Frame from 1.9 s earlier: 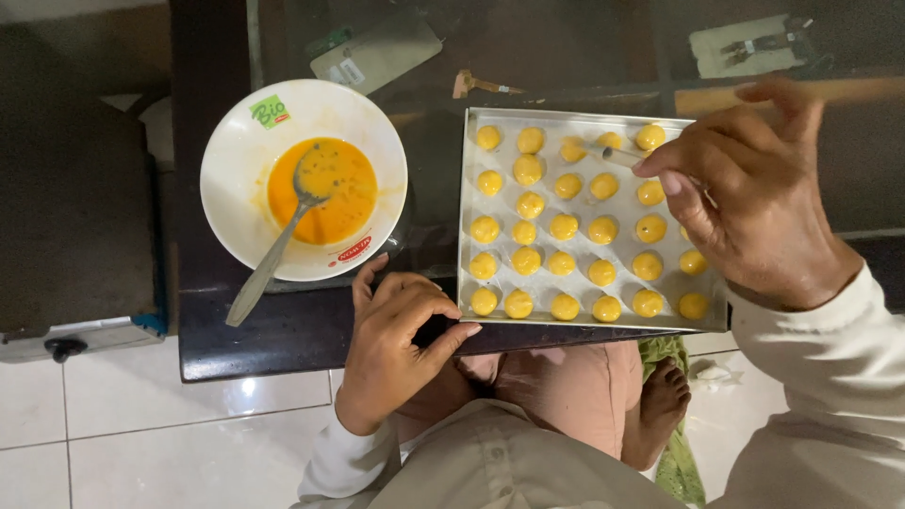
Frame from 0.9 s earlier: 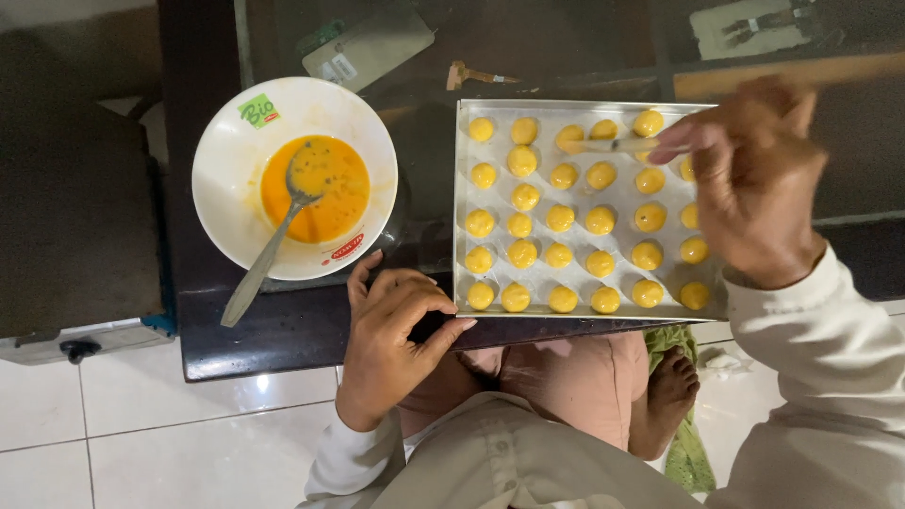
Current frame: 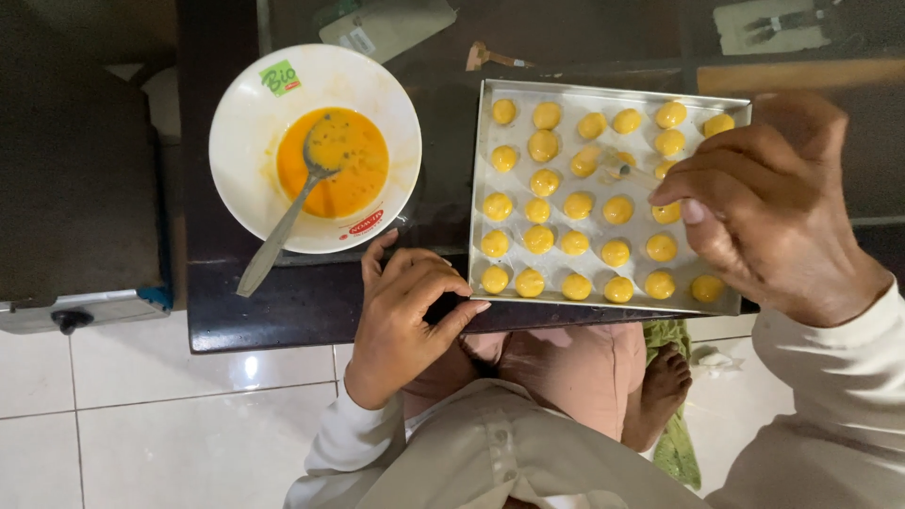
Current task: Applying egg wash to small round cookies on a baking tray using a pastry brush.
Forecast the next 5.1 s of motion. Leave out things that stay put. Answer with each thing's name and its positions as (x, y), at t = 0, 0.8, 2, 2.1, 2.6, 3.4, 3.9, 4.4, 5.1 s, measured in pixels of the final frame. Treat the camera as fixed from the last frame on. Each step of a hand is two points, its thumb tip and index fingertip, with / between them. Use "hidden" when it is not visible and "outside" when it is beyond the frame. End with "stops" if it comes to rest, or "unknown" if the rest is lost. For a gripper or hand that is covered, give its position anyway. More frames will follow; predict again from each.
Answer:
small pastry brush with clear handle: (643, 180) (652, 215) (621, 255) (608, 267) (639, 214) (651, 254) (628, 289) (635, 310) (624, 294)
right hand: (689, 198)/(667, 200) (702, 238)/(672, 227) (617, 293)/(619, 284) (629, 320)/(632, 291) (679, 227)/(657, 223) (687, 310)/(680, 277) (668, 342)/(652, 324) (682, 378)/(673, 360) (674, 331)/(647, 311)

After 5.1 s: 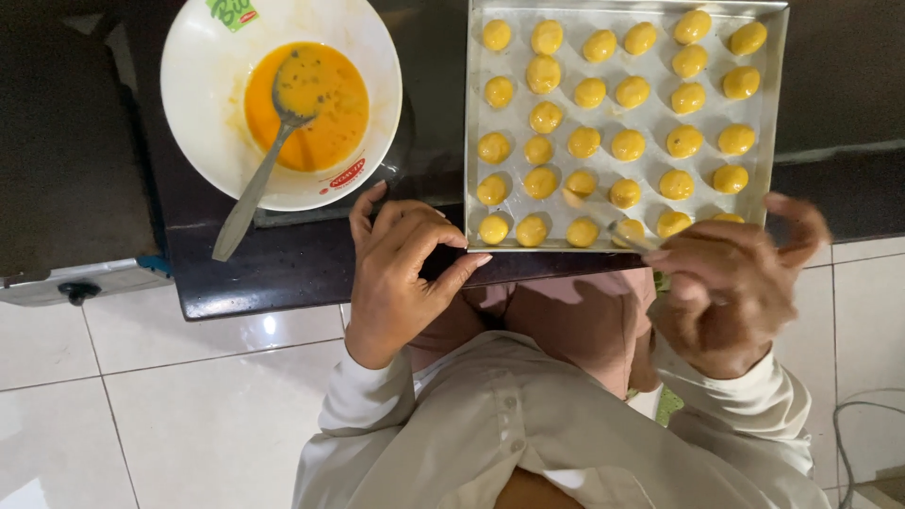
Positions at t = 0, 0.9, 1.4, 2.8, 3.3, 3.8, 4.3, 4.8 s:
small pastry brush with clear handle: (632, 239) (641, 265) (643, 298) (563, 198) (394, 122) (734, 13) (731, 14) (742, 45)
left hand: (490, 249)/(456, 250) (499, 261)/(459, 225) (500, 259)/(460, 226) (483, 253)/(457, 245) (477, 253)/(452, 249) (485, 253)/(462, 245) stops
right hand: (687, 277)/(657, 256) (706, 343)/(673, 308) (722, 368)/(691, 352) (665, 251)/(603, 197) (402, 129)/(390, 126) outside outside/(762, 32) (791, 69)/(753, 60)

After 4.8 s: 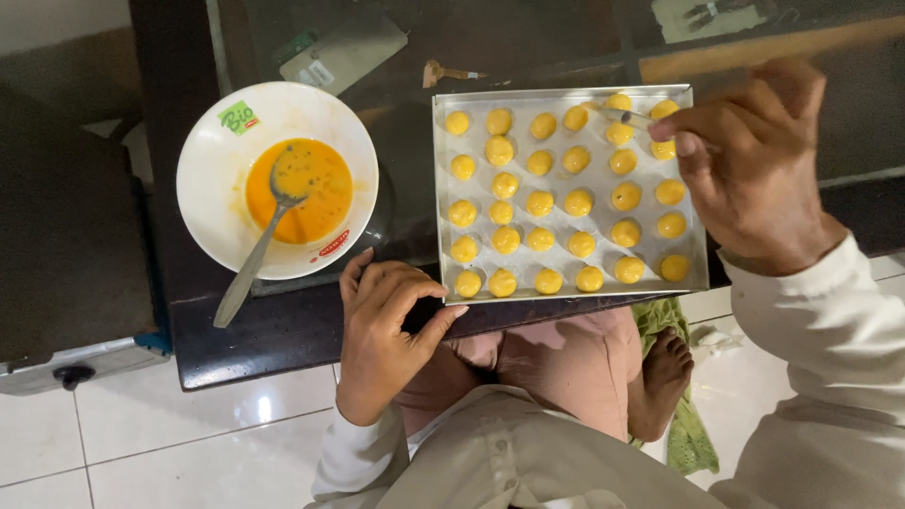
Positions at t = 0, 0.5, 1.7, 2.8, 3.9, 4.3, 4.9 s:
small pastry brush with clear handle: (645, 123) (637, 191) (615, 214) (633, 261) (647, 234) (647, 218) (622, 251)
left hand: (464, 302)/(440, 300) (464, 301)/(439, 298) (465, 301)/(441, 297) (465, 301)/(443, 297) (467, 302)/(443, 298) (471, 307)/(438, 296) (474, 312)/(434, 275)
right hand: (681, 139)/(659, 132) (677, 222)/(650, 207) (653, 258)/(636, 230) (671, 307)/(643, 286) (707, 271)/(686, 240) (695, 244)/(669, 225) (646, 296)/(629, 272)

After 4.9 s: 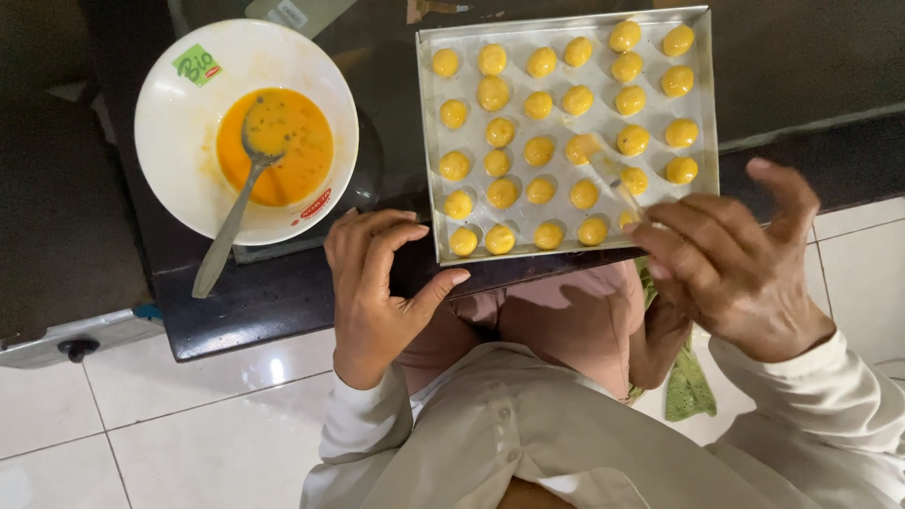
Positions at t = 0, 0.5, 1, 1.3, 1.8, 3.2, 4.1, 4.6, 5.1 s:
small pastry brush with clear handle: (626, 199) (636, 275) (650, 213) (653, 213) (661, 225) (664, 282) (351, 160) (699, 20) (702, 34)
left hand: (466, 271)/(422, 233) (472, 277)/(421, 226) (473, 275)/(423, 228) (470, 271)/(422, 229) (469, 266)/(425, 229) (466, 262)/(431, 234) (459, 268)/(424, 255) (460, 263)/(428, 251) (465, 261)/(428, 236)
right hand: (650, 249)/(633, 223) (691, 333)/(667, 304) (745, 227)/(701, 220) (752, 229)/(711, 215) (736, 280)/(696, 248) (766, 349)/(710, 315) (368, 183)/(360, 175) outside/(748, 19) (734, 41)/(718, 42)

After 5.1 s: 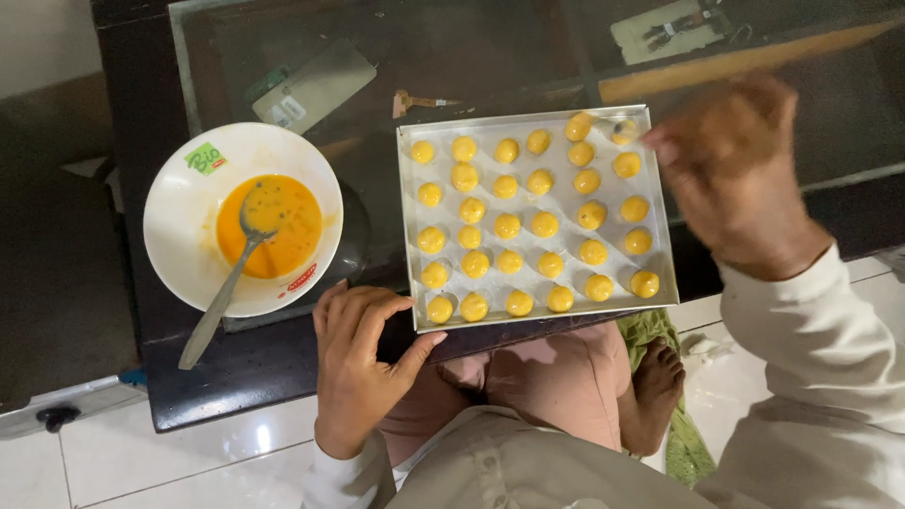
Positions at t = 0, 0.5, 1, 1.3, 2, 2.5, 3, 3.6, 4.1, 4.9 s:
small pastry brush with clear handle: (636, 134) (639, 174) (633, 157) (623, 168) (635, 193) (635, 205) (640, 205) (623, 217) (643, 215) (631, 255)
left hand: (443, 330)/(408, 307) (443, 329)/(413, 307) (446, 332)/(411, 310) (442, 331)/(411, 322) (393, 311)/(378, 298) (402, 310)/(389, 301) (405, 308)/(393, 302) (410, 309)/(395, 301) (408, 309)/(395, 303) (401, 312)/(401, 298)
right hand: (663, 141)/(651, 140) (673, 202)/(645, 190) (667, 178)/(648, 174) (658, 186)/(638, 185) (669, 218)/(645, 210) (667, 232)/(649, 221) (689, 225)/(654, 222) (653, 260)/(636, 239) (680, 247)/(654, 237) (657, 312)/(647, 288)

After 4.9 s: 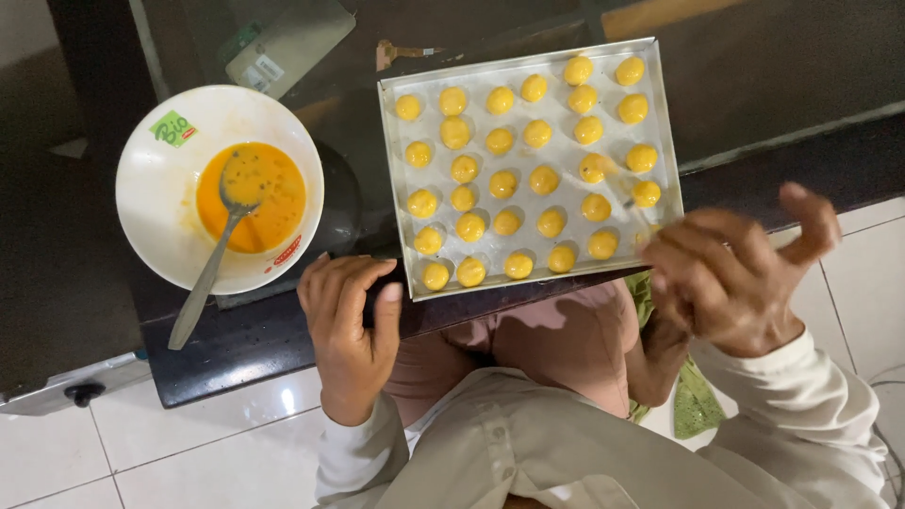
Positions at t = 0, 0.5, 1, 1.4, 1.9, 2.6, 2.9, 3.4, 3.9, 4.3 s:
small pastry brush with clear handle: (635, 211) (644, 215) (645, 177) (670, 180) (655, 212) (683, 130) (684, 118) (689, 93) (691, 120) (716, 88)
left hand: (392, 282)/(392, 267) (374, 284)/(390, 264) (375, 283)/(389, 263) (387, 280)/(389, 264) (396, 280)/(392, 266) (435, 293)/(396, 258) (443, 295)/(398, 258) (443, 290)/(405, 267) (439, 290)/(410, 286) (438, 292)/(408, 285)
right hand: (663, 271)/(653, 245) (691, 237)/(671, 219) (699, 191)/(676, 178) (724, 208)/(703, 194) (713, 264)/(693, 241) (720, 162)/(691, 154) (723, 141)/(693, 143) (726, 115)/(699, 114) (733, 138)/(701, 141) (812, 80)/(754, 95)

